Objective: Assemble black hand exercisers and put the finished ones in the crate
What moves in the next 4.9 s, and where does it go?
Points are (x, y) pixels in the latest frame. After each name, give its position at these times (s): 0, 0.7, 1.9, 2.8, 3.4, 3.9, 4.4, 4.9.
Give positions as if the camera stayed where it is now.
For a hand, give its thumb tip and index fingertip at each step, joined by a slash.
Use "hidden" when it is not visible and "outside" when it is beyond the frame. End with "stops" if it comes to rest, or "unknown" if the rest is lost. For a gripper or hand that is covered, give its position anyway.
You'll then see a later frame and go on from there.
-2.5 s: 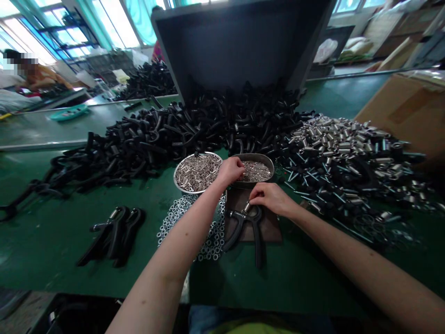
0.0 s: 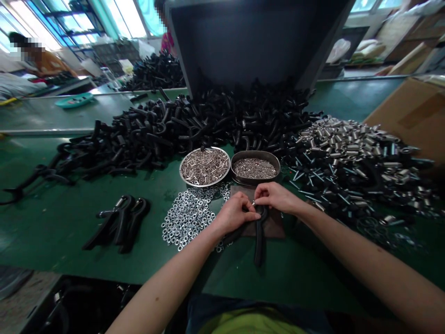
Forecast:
black hand exerciser: (254, 225) (256, 226) (256, 226) (252, 225) (123, 210) (111, 221) stops
wooden-handled hammer: hidden (338, 242) (308, 230) (316, 222) (342, 239) (358, 249) (353, 246) (353, 246)
black exerciser handle with slotted head: hidden hidden hidden hidden hidden hidden (235, 136) (193, 187)
silver coil spring: hidden (281, 201) (281, 201) (281, 201) (281, 201) (281, 201) (281, 200) (291, 203)
left hand: (259, 216)/(254, 214) (261, 220)/(254, 218) (258, 224)/(250, 213) (243, 230)/(240, 229) (126, 206)/(124, 211) (208, 161)/(208, 159) (242, 146)/(238, 137) (211, 183)/(208, 181)
right hand: (255, 202)/(254, 200) (333, 244)/(339, 239) (306, 224)/(291, 210) (306, 224)/(291, 202) unknown

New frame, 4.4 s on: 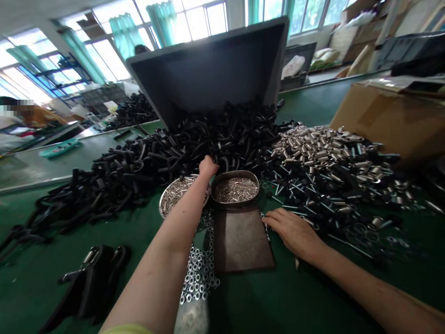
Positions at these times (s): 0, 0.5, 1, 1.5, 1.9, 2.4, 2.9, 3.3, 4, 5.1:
black exerciser handle with slotted head: (212, 160) (165, 230) (193, 255) (196, 283) (205, 292) (234, 300) (243, 290) (244, 272) (225, 277) (227, 284)
silver coil spring: (265, 221) (276, 222) (253, 253) (244, 272) (241, 269) (246, 259) (254, 262) (255, 258) (234, 251) (230, 245)
left hand: (221, 168)/(216, 160) (184, 221)/(182, 219) (180, 255)/(188, 254) (222, 274)/(223, 263) (233, 285)/(234, 278) (249, 282)/(244, 278) (259, 275)/(254, 273) (267, 274)/(260, 268) (234, 266)/(240, 271) (214, 244)/(238, 260)
right hand: (276, 224)/(263, 223) (276, 227)/(273, 224) (254, 247)/(251, 249) (241, 282)/(240, 269) (240, 264)/(239, 269) (242, 268)/(239, 257) (253, 270)/(247, 266) (254, 267)/(249, 263) (265, 188)/(264, 188) (269, 198)/(264, 197)

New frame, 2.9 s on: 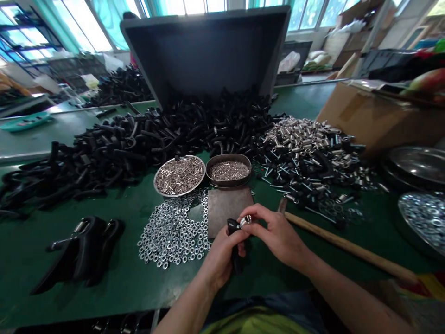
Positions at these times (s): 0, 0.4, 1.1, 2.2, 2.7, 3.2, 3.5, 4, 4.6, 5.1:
black exerciser handle with slotted head: (234, 243) (236, 231) (219, 234) (221, 241) (221, 241) (214, 237) (212, 228) (223, 221) stops
silver coil spring: (245, 221) (246, 219) (228, 216) (224, 212) (206, 213) (208, 212) (209, 206) (228, 205) stops
adjusting screw with black knob: hidden hidden hidden (255, 178) (224, 223) (221, 229) (221, 223) (227, 224) stops
left hand: (248, 230)/(244, 232) (255, 230)/(249, 229) (228, 223)/(232, 231) (210, 210)/(230, 223) (212, 216)/(216, 223) (211, 222)/(213, 222) (213, 217)/(211, 216) (232, 230)/(220, 215) (234, 233)/(222, 214) (233, 232)/(222, 217)
right hand: (244, 225)/(240, 222) (245, 224)/(241, 221) (256, 170)/(255, 170) (258, 178)/(255, 177) (232, 224)/(222, 221) (227, 225)/(219, 218) (224, 219)/(221, 217) (202, 181)/(200, 185) (193, 178)/(190, 180) (223, 207)/(224, 211)

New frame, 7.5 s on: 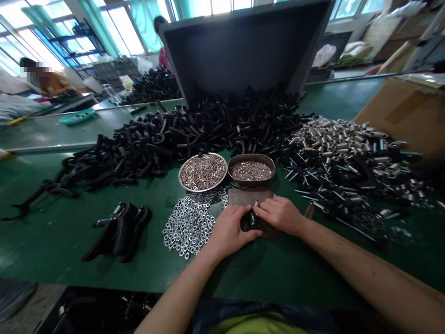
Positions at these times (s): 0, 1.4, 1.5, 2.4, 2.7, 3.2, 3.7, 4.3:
wooden-handled hammer: (344, 242) (331, 237) (343, 240) (350, 244) stops
black exerciser handle with slotted head: (249, 221) (250, 221) (249, 220) (274, 239) (273, 237) (265, 252) (272, 257) (265, 251)
black exerciser handle with hooked end: hidden hidden hidden (145, 168) (152, 167) (230, 233) (245, 237) (241, 234)
silver coil spring: (256, 205) (260, 211) (259, 210) (271, 207) (271, 206) (257, 211) (264, 213) (257, 220)
adjusting screw with black knob: (252, 222) (255, 224) (253, 223) hidden hidden (284, 231) (289, 238) (271, 238)
left hand: (259, 233)/(252, 208) (259, 239)/(249, 217) (260, 235)/(248, 215) (156, 165)/(149, 162) (155, 159)/(155, 159) (253, 240)/(240, 217) (284, 259)/(259, 226) (267, 245)/(238, 204)
right hand: (258, 211)/(255, 209) (302, 223)/(293, 208) (316, 223)/(310, 208) (266, 217)/(267, 217) (266, 216)/(268, 217) (265, 221)/(260, 227) (270, 229)/(267, 235) (275, 227)/(267, 227)

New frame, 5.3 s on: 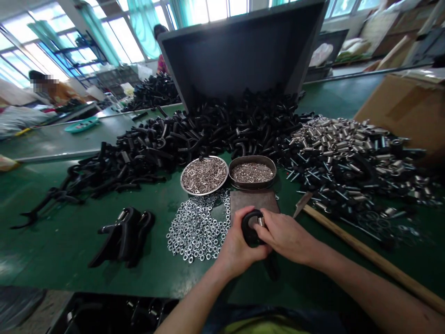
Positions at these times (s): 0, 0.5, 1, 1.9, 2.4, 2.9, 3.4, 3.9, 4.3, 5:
wooden-handled hammer: (351, 243) (351, 243) (351, 243) (351, 243) (347, 234) (311, 214) (309, 243) (341, 237) (333, 231) (333, 231)
black exerciser handle with slotted head: (270, 250) (259, 231) (259, 231) (259, 231) (260, 233) (260, 231) (260, 233) (230, 217) (240, 220) (241, 226)
black exerciser handle with hooked end: (248, 234) (240, 223) (240, 223) (240, 223) (241, 217) (242, 214) (240, 218) (252, 223) (261, 224) (262, 226)
silver coil spring: (261, 221) (253, 206) stops
adjusting screw with black knob: (266, 223) (263, 216) (263, 216) (265, 216) (266, 217) (266, 216) (250, 210) (236, 204) (237, 210) (237, 212)
left hand: (270, 248)/(254, 208) (203, 184)/(202, 182) (207, 180)/(209, 178) (207, 182)/(210, 180) (251, 212)/(250, 213) (253, 214)/(250, 216) (245, 226)/(241, 210) (252, 224)/(250, 213) (258, 234)/(254, 216) (246, 176)/(246, 176)
right hand: (257, 222)/(259, 224) (219, 177)/(218, 181) (217, 169)/(212, 167) (250, 197)/(252, 200) (312, 220)/(315, 215) (292, 206)/(279, 194) (285, 230)/(271, 215) (300, 208)/(294, 203) (261, 174)/(262, 175) (262, 173)/(259, 173)

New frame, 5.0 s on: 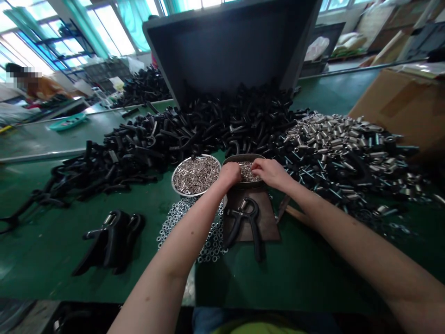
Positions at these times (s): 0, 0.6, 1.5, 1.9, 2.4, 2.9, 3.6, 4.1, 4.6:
wooden-handled hammer: (320, 232) (320, 232) (320, 232) (338, 244) (298, 214) (287, 234) (290, 253) (308, 238) (318, 230)
black exerciser handle with slotted head: (234, 227) (234, 227) (231, 231) (231, 232) (231, 231) (229, 233) (231, 224) (208, 217) (88, 244)
black exerciser handle with hooked end: (255, 226) (255, 226) (255, 228) (255, 228) (255, 228) (254, 229) (253, 231) (226, 219) (105, 239)
silver coil spring: (244, 205) (244, 205) (245, 204) (246, 203) (246, 203) (246, 205) (245, 207) (219, 197) (106, 215)
adjusting screw with black knob: (231, 212) (231, 212) hidden hidden hidden hidden (231, 211) (210, 203) (93, 228)
left hand: (239, 175)/(240, 175) (240, 170)/(240, 171) (250, 217)/(244, 217) (251, 217)/(244, 216) (253, 217)/(244, 218) (250, 221)/(242, 211) (236, 229)/(235, 227) (211, 215)/(207, 216) (96, 225)/(91, 231)
right hand: (255, 172)/(252, 173) (248, 198)/(247, 199) (280, 209)/(277, 203) (316, 228)/(314, 222) (288, 208)/(276, 192) (291, 219)/(278, 201) (288, 237)/(269, 217) unknown

